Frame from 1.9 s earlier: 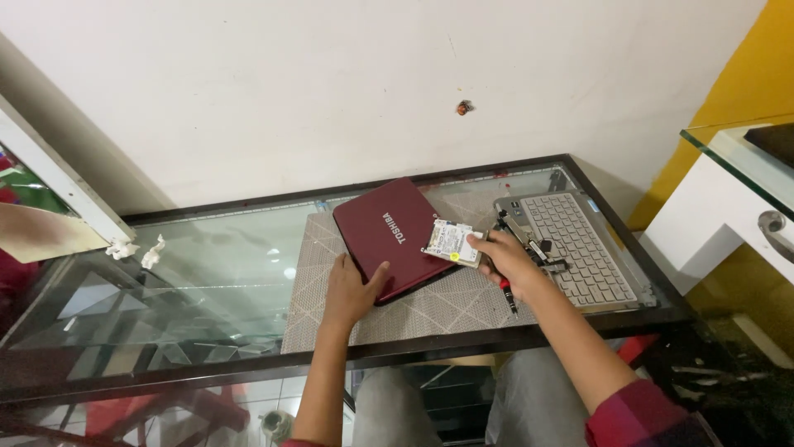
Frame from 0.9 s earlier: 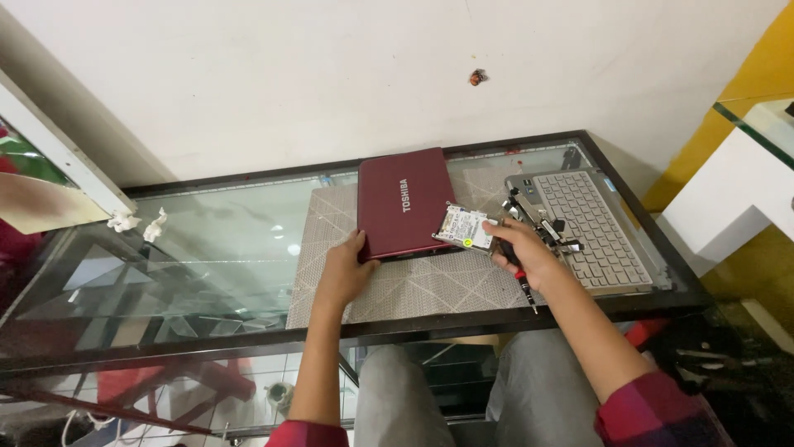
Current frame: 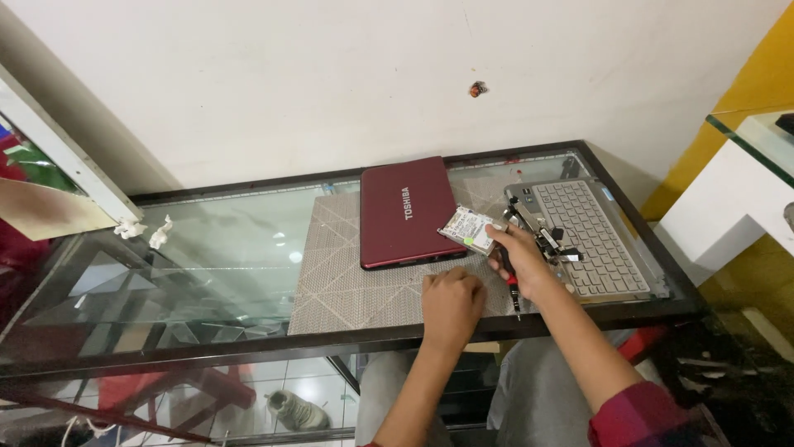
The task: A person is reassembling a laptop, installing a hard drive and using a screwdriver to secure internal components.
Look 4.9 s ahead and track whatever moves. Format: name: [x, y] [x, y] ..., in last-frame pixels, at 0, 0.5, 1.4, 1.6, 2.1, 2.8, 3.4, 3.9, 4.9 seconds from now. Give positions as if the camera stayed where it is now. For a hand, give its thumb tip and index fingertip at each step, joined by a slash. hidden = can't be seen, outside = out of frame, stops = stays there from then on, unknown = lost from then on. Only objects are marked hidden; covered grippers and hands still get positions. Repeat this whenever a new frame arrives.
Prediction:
silver laptop hard drive: [473, 231] [464, 230] [440, 253] [438, 255] stops
red and black screwdriver: [511, 281] [513, 281] [498, 261] [478, 229] [433, 215] [431, 218] [415, 217] [415, 221] [418, 225]
left hand: [481, 291]/[479, 291] [355, 278]/[356, 277] [431, 262]/[421, 245] [432, 262]/[421, 246] [431, 265]/[420, 247] [430, 264]/[419, 246] [433, 263]/[418, 244] [433, 264]/[418, 243] [430, 268]/[416, 234]
right hand: [485, 226]/[483, 226] [478, 231]/[483, 230] [494, 233]/[490, 219] [475, 196]/[470, 178] [448, 196]/[445, 190] [437, 199]/[434, 196] [409, 197]/[408, 186] [415, 203]/[401, 180] [418, 199]/[406, 178]

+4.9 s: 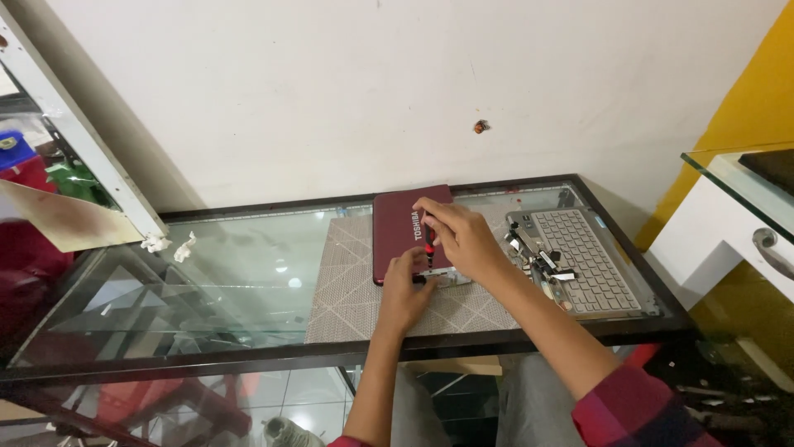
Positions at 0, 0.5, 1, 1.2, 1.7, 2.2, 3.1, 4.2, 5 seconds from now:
silver laptop hard drive: [444, 277] [444, 274] [445, 277] [445, 277] [445, 278] [444, 275] [443, 273] [432, 275] [451, 291]
red and black screwdriver: [429, 241] [433, 234] [424, 235] [423, 234] [429, 240] [428, 238] [426, 229] [468, 220] [509, 251]
left hand: [438, 283]/[425, 252] [438, 278]/[425, 243] [439, 278]/[429, 258] [438, 277]/[427, 258] [444, 283]/[426, 250] [439, 279]/[430, 252] [433, 276]/[426, 256] [424, 267]/[409, 252] [456, 299]/[449, 272]
right hand: [430, 218]/[420, 200] [438, 213]/[427, 193] [420, 222]/[410, 199] [419, 224]/[406, 202] [428, 225]/[410, 203] [425, 231]/[413, 209] [422, 226]/[427, 201] [486, 213]/[498, 207] [544, 245]/[540, 243]

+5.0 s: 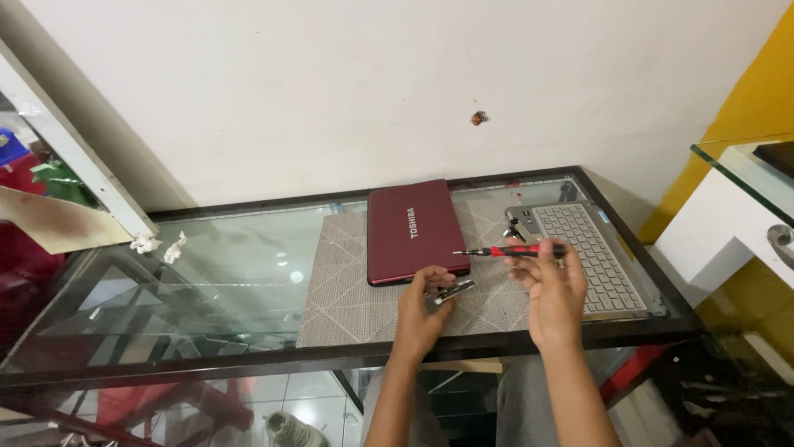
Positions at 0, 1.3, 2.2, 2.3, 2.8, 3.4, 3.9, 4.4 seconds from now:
silver laptop hard drive: [450, 293] [445, 303] [445, 298] [442, 298] [445, 299] [445, 298] [434, 278] [453, 287]
red and black screwdriver: [511, 251] [514, 292] [505, 291] [506, 289] [507, 290] [508, 289] [532, 277] [533, 277]
left hand: [456, 301]/[447, 273] [455, 307]/[454, 293] [452, 303]/[452, 289] [450, 301]/[448, 288] [452, 305]/[450, 290] [451, 305]/[450, 289] [443, 279]/[436, 261] [462, 297]/[451, 264]
right hand: [548, 244]/[544, 242] [526, 292]/[524, 279] [516, 297]/[513, 277] [517, 299]/[517, 268] [512, 296]/[512, 276] [520, 296]/[521, 279] [562, 282]/[570, 263] [556, 283]/[563, 263]

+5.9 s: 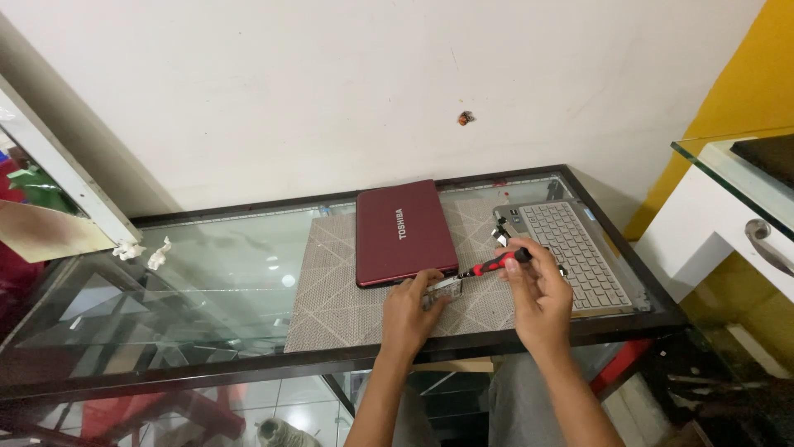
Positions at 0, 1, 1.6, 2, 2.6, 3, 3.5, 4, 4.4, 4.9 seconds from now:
red and black screwdriver: [494, 264] [489, 263] [491, 263] [489, 262] [459, 252] [456, 251] [460, 254] [466, 253] [461, 247] [459, 240]
left hand: [448, 301]/[441, 278] [449, 301]/[441, 279] [449, 300]/[442, 279] [449, 301]/[442, 279] [448, 302]/[443, 280] [448, 301]/[444, 279] [446, 300]/[443, 280] [453, 305]/[453, 264] [450, 290]/[453, 272] [437, 297]/[442, 272]
right hand: [513, 264]/[512, 244] [508, 260]/[506, 239] [511, 260]/[510, 239] [507, 258]/[502, 238] [459, 242]/[447, 218] [447, 234]/[438, 215] [457, 236]/[452, 223] [462, 233]/[458, 214] [460, 231]/[457, 213] [459, 233]/[451, 207]

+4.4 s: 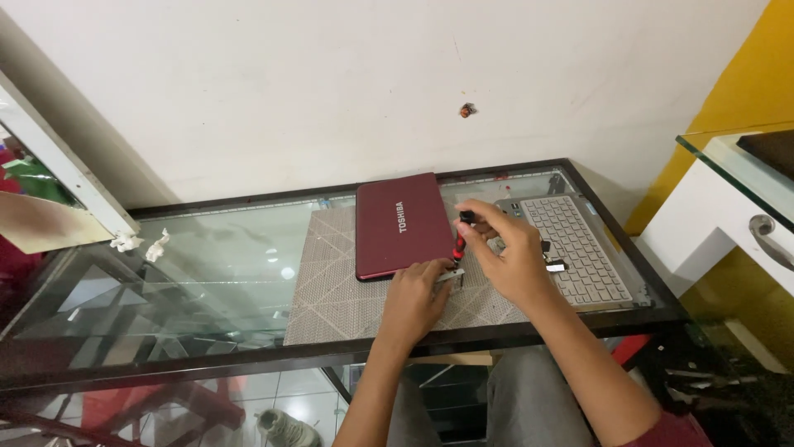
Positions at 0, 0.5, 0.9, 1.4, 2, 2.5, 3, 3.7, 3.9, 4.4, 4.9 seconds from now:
red and black screwdriver: [460, 241] [459, 234] [460, 233] [455, 233] [455, 238] [459, 240] [462, 244] [458, 244] [464, 232] [463, 249] [434, 253]
left hand: [449, 285]/[452, 267] [435, 292]/[441, 266] [426, 292]/[437, 270] [429, 288]/[438, 275] [434, 289]/[445, 267] [439, 293]/[437, 276] [433, 304]/[421, 275] [430, 299]/[429, 279] [426, 300]/[426, 282] [427, 297]/[417, 276] [425, 294]/[419, 277]
right hand: [460, 225]/[456, 206] [458, 227]/[450, 201] [462, 227]/[453, 200] [459, 227]/[449, 200] [459, 232]/[449, 203] [461, 225]/[445, 204] [463, 232]/[449, 210] [460, 236]/[459, 216] [479, 225]/[477, 205] [478, 238]/[482, 222] [445, 245]/[446, 231]

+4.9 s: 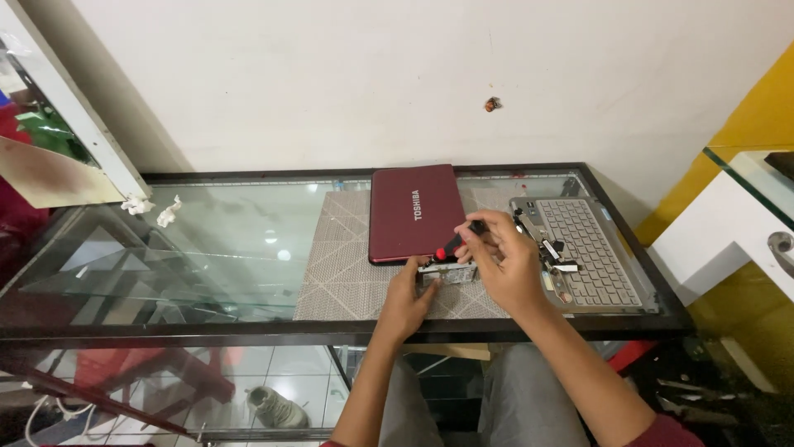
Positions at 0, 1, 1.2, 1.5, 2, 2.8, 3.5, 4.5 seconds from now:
red and black screwdriver: [457, 242] [443, 243] [441, 245] [435, 247] [428, 242] [419, 244] [429, 240] [426, 238]
right hand: [468, 234]/[470, 221] [447, 236]/[443, 223] [449, 238]/[444, 224] [437, 238]/[430, 223] [427, 232]/[417, 212] [413, 240]/[398, 212] [422, 229]/[418, 208] [423, 224]/[417, 203]

